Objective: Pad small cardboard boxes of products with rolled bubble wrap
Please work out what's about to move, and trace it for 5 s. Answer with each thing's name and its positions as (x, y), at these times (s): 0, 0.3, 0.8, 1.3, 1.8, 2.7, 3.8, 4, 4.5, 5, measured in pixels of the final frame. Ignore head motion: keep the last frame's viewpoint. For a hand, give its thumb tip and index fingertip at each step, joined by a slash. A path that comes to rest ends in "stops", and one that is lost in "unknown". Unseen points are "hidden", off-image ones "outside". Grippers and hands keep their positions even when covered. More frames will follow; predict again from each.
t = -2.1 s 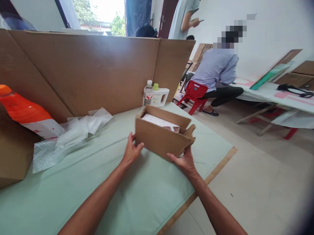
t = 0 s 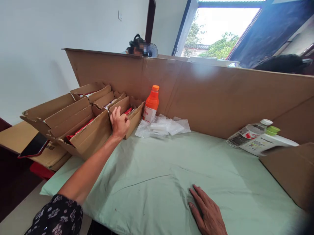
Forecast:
cardboard box with red and beige snack packets: (129, 116) (123, 142) (125, 162) (183, 151) (183, 156) (179, 143) (176, 136) stops
bubble wrap strip: hidden hidden hidden hidden hidden (140, 162) (145, 191) (159, 193) stops
left hand: (128, 119)/(129, 119) (117, 163)/(117, 165) (115, 184)/(109, 173) (151, 154)/(156, 141) (156, 128)/(157, 128) (158, 150)/(157, 138) (129, 224)/(140, 218) outside (148, 229)/(157, 213) (137, 229)/(146, 228)
right hand: (189, 204)/(189, 189) (189, 199)/(187, 187) (155, 190)/(158, 168) (194, 175)/(198, 167) (193, 177)/(195, 173) (185, 158)/(189, 155) (154, 169)/(152, 167) (169, 161)/(167, 158) (155, 187)/(154, 171) (156, 185)/(155, 171)

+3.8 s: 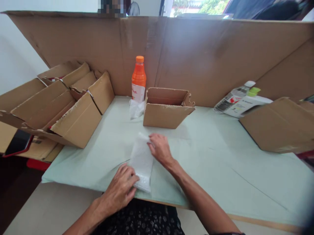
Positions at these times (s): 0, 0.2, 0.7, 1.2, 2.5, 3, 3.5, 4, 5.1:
bubble wrap strip: (142, 162) (154, 161) (155, 163) (155, 162) (162, 162) (159, 165) (158, 169) (155, 169) (152, 177)
left hand: (131, 187)/(139, 182) (142, 201)/(144, 200) (147, 188)/(154, 175) (138, 189)/(145, 188) (144, 175)/(148, 167) (145, 181)/(149, 174) (148, 187)/(153, 178) (146, 186)/(152, 177) (148, 174)/(143, 156)
right hand: (148, 143)/(146, 142) (162, 134)/(160, 132) (151, 157)/(149, 145) (152, 156)/(149, 145) (162, 193)/(162, 180) (166, 190)/(164, 183) (163, 190)/(159, 183) (163, 188)/(157, 180) (158, 182)/(155, 178)

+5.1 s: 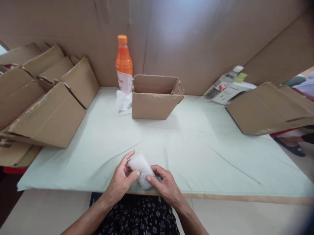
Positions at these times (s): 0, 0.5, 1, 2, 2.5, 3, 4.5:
cardboard box with red and beige snack packets: (155, 98) (159, 95) (154, 121) (149, 122) (164, 138) (243, 166) (272, 141)
bubble wrap strip: (141, 170) (172, 145) (199, 105) (168, 139) (160, 148) hidden hidden
left hand: (137, 167)/(133, 150) (148, 99)/(151, 99) (137, 135)/(144, 134) (131, 138)/(125, 128) (141, 153)/(137, 141) (196, 152)/(198, 144) (190, 197)/(193, 189)
right hand: (148, 175)/(146, 170) (178, 149)/(177, 148) (196, 114)/(193, 109) (168, 138)/(168, 135) (185, 163)/(184, 167) (244, 192)/(247, 196) (187, 166)/(187, 156)

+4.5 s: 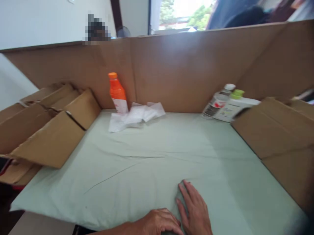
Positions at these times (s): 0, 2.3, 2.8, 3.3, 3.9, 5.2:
cardboard box with red and gold snack packets: (47, 139) hidden (133, 144) (128, 143) (136, 123) (135, 123)
bubble wrap strip: hidden (135, 114) (163, 121) (179, 183) (179, 183) (129, 192)
right hand: (180, 199)/(179, 185) (150, 107)/(146, 105) (177, 123)/(173, 123) (204, 202)/(195, 191) (166, 135)/(163, 131) (142, 185)/(133, 174)

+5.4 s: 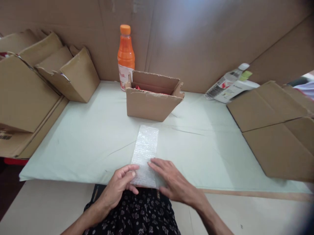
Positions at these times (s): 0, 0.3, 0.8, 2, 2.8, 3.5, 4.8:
cardboard box with red and gold snack packets: (152, 97) (152, 97) (152, 97) (152, 97) (154, 99) (155, 101) (186, 129)
bubble wrap strip: (145, 155) (146, 146) (147, 142) (142, 153) (199, 101) (145, 104) (189, 136)
left hand: (137, 169)/(139, 167) (132, 168)/(134, 155) (136, 161)/(143, 160) (134, 157)/(127, 144) (138, 100)/(143, 100) (138, 105)/(143, 104) (168, 136)/(163, 128)
right hand: (159, 179)/(147, 162) (150, 158)/(149, 147) (150, 164)/(146, 160) (148, 158)/(145, 154) (207, 100)/(204, 98) (154, 101)/(156, 106) (218, 152)/(215, 153)

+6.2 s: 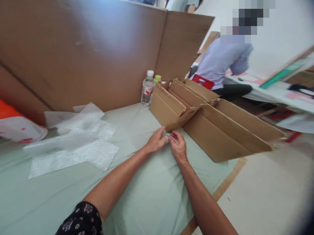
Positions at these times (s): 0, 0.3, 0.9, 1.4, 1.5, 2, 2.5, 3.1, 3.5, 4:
cardboard box with tissue packs: outside outside outside outside outside outside (76, 205) (54, 216) (42, 184) (64, 151)
bubble wrap strip: (98, 150) (98, 150) (98, 150) (98, 150) (98, 150) (98, 150) (90, 137) (135, 171) (131, 182) (127, 193)
left hand: (168, 138)/(167, 128) (149, 218)/(151, 197) outside outside unknown
right hand: (169, 136)/(170, 131) (157, 140)/(156, 138) (65, 150)/(62, 146) (62, 168)/(62, 163) (56, 176)/(56, 169) outside/(21, 228) (100, 144)/(104, 138) (144, 158)/(149, 153) (75, 193)/(80, 168) (114, 182)/(112, 181)

